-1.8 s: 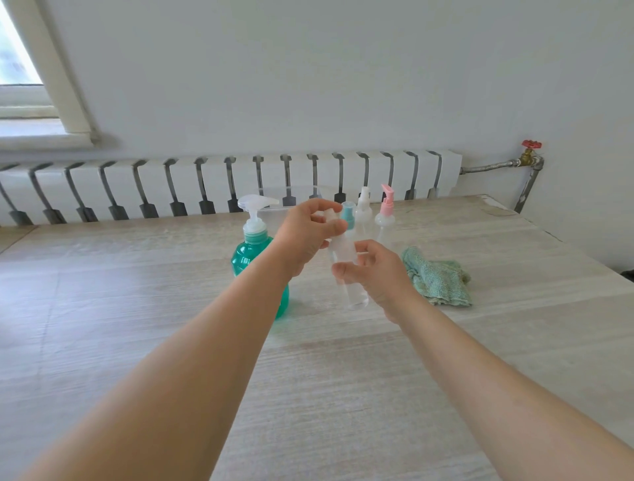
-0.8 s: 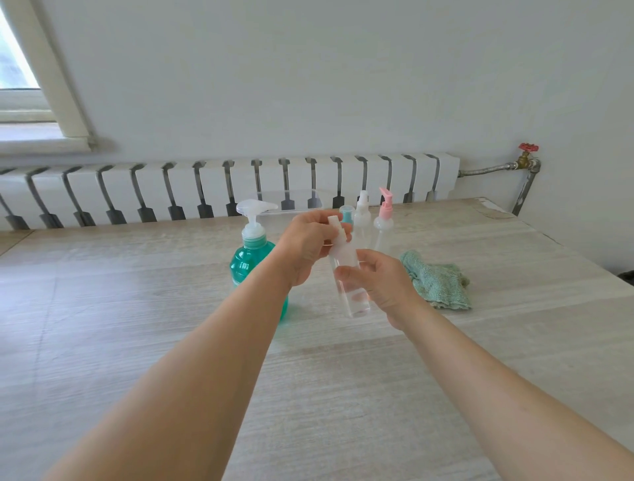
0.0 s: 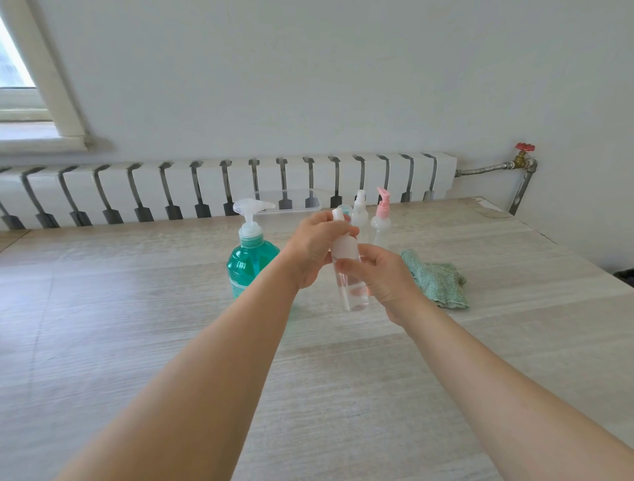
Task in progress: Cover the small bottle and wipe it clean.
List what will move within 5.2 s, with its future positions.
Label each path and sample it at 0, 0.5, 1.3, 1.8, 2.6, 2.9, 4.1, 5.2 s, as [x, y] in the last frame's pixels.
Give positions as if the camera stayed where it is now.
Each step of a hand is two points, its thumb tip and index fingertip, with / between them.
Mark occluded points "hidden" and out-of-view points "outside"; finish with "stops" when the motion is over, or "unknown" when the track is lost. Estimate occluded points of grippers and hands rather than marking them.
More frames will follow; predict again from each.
small clear bottle with white spray top: [348, 262] [345, 261] [348, 266] [418, 259] [392, 252] [354, 254] [334, 229] [352, 247]
green cloth: [435, 281] [435, 281] [435, 281] [435, 281] [359, 268] [340, 264] [333, 271] [330, 295]
left hand: [353, 226]/[353, 221] [349, 214]/[352, 217] [350, 223]/[356, 224] [385, 273]/[404, 270] [348, 252]/[353, 256] [322, 219]/[353, 233] [338, 234]/[342, 240] [316, 251]/[318, 265]
right hand: [334, 263]/[336, 250] [333, 261]/[334, 250] [337, 264]/[336, 261] [404, 265]/[414, 269] [379, 259]/[389, 251] [344, 264]/[363, 255] [349, 246]/[346, 256] [332, 243]/[348, 222]

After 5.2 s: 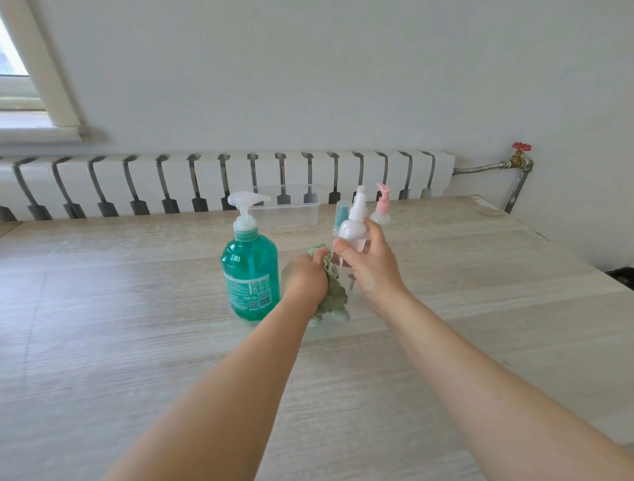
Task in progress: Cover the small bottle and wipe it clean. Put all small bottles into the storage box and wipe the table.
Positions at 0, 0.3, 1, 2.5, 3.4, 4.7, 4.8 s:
small clear bottle with white spray top: [353, 242] [347, 272] [372, 248] [372, 238] stops
large green pump bottle: [250, 266] [250, 266] [250, 266] [240, 258] [217, 219] [214, 226] [214, 226]
green cloth: [331, 290] [332, 233] [319, 260] [324, 326] stops
clear plastic storage box: [284, 207] [284, 207] [284, 207] [284, 207] [282, 202] [281, 231] [281, 231]
left hand: [316, 245]/[317, 260] [334, 221]/[336, 232] [333, 262]/[319, 244] [270, 282]/[228, 264] [239, 237]/[207, 223] [344, 221]/[329, 192] [352, 225]/[339, 191]
right hand: [333, 238]/[348, 217] [334, 269]/[336, 257] [356, 252]/[376, 236] [286, 287]/[269, 265] [281, 224]/[275, 199] [369, 226]/[387, 217] [371, 227]/[404, 220]

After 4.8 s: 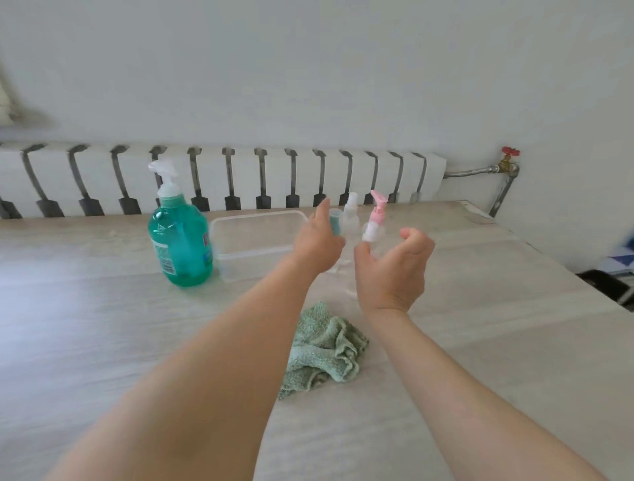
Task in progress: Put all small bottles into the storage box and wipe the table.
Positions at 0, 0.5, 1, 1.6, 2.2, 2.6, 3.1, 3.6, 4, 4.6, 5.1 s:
small clear bottle with white spray top: [366, 248] [357, 237] [296, 205] stops
small clear bottle with white spray top: [350, 224] [350, 224] [350, 224] [350, 224] [350, 224] [349, 228] [323, 188] [275, 212] [283, 221] stops
small clear bottle with teal spray top: [336, 232] [315, 220] [261, 198] [273, 212] stops
small clear bottle with pink pump: [376, 226] [376, 226] [376, 226] [376, 226] [376, 226] [376, 226] [352, 200] [308, 207] [304, 221] stops
left hand: [342, 238]/[328, 197] [320, 201]/[307, 188] [265, 180]/[255, 165] [282, 202]/[272, 189] [305, 203]/[309, 196] [356, 225]/[349, 208] [336, 168]/[327, 167] [283, 191]/[274, 194] [293, 205]/[280, 208] [261, 230]/[258, 237] [211, 241]/[149, 232]
right hand: [366, 243]/[402, 236] [339, 241]/[360, 238] [290, 213]/[302, 207] [287, 219]/[299, 211] [329, 242]/[337, 237] [361, 243]/[395, 231] [338, 205]/[347, 207] [297, 214]/[306, 212] [292, 225]/[307, 223] [303, 245]/[323, 240] [289, 247]/[310, 257]

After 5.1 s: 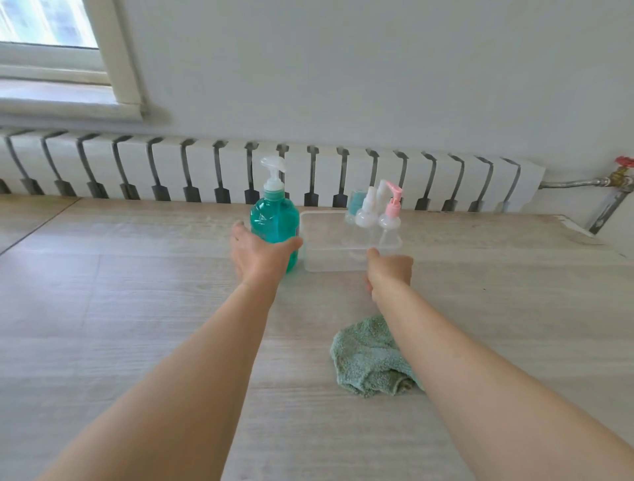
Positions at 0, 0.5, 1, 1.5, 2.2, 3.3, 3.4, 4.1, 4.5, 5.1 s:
small clear bottle with white spray top: [379, 206] [379, 206] [379, 206] [379, 206] [366, 181] hidden hidden hidden hidden hidden
small clear bottle with white spray top: [366, 224] [366, 224] [366, 224] [366, 224] [351, 199] [349, 194] stops
small clear bottle with teal spray top: [353, 217] [353, 217] [353, 217] [353, 217] [344, 191] [341, 187] stops
small clear bottle with pink pump: [389, 226] [389, 226] [389, 226] [389, 226] [370, 201] [367, 195] stops
large green pump bottle: [274, 226] [275, 218] [320, 198] [326, 220] [317, 193] stops
green cloth: [374, 358] [374, 358] [374, 358] [374, 358] [374, 358] [382, 335] [380, 328] [369, 322] [336, 283] [314, 274]
clear plastic storage box: [350, 242] [350, 242] [350, 242] [350, 242] [339, 215] stops
left hand: [300, 235]/[245, 221] [301, 219]/[259, 206] [344, 202]/[307, 187] [350, 241]/[296, 214] [318, 219]/[304, 208] [376, 288]/[373, 286] [372, 273]/[369, 275] [318, 286]/[323, 270] [248, 256]/[257, 247] [216, 245]/[231, 233]
right hand: [371, 248]/[389, 260] [361, 245]/[401, 232] [363, 248]/[398, 238] [361, 249]/[390, 241] [355, 216]/[369, 215] [391, 283]/[396, 286] [380, 293]/[378, 300] [332, 319]/[349, 294] [301, 279]/[306, 257] [279, 273]/[278, 251]

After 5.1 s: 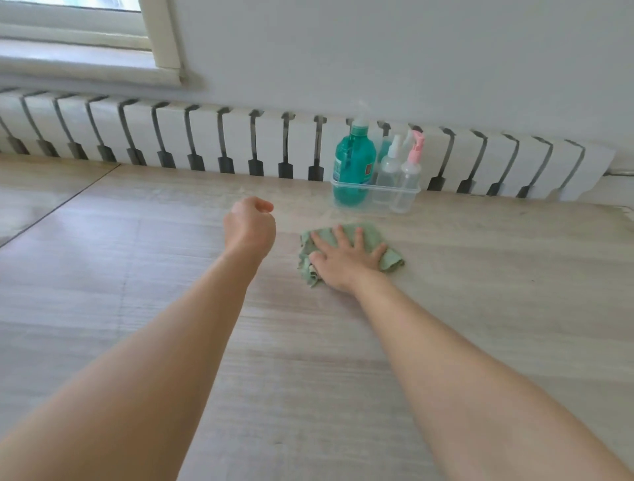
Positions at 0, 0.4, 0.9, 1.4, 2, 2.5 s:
green cloth: [349, 252] [452, 310] [444, 307] [461, 287] [452, 265] [511, 194]
left hand: [253, 215]/[267, 204] [363, 248]/[381, 239] [411, 264]/[424, 260] [420, 282]/[427, 257] [449, 248]/[442, 241] [451, 204]/[452, 204]
right hand: [313, 249]/[312, 227] [419, 307]/[417, 276] [417, 289]/[412, 262] [432, 273]/[433, 251] [457, 246]/[444, 236] [486, 197]/[498, 184]

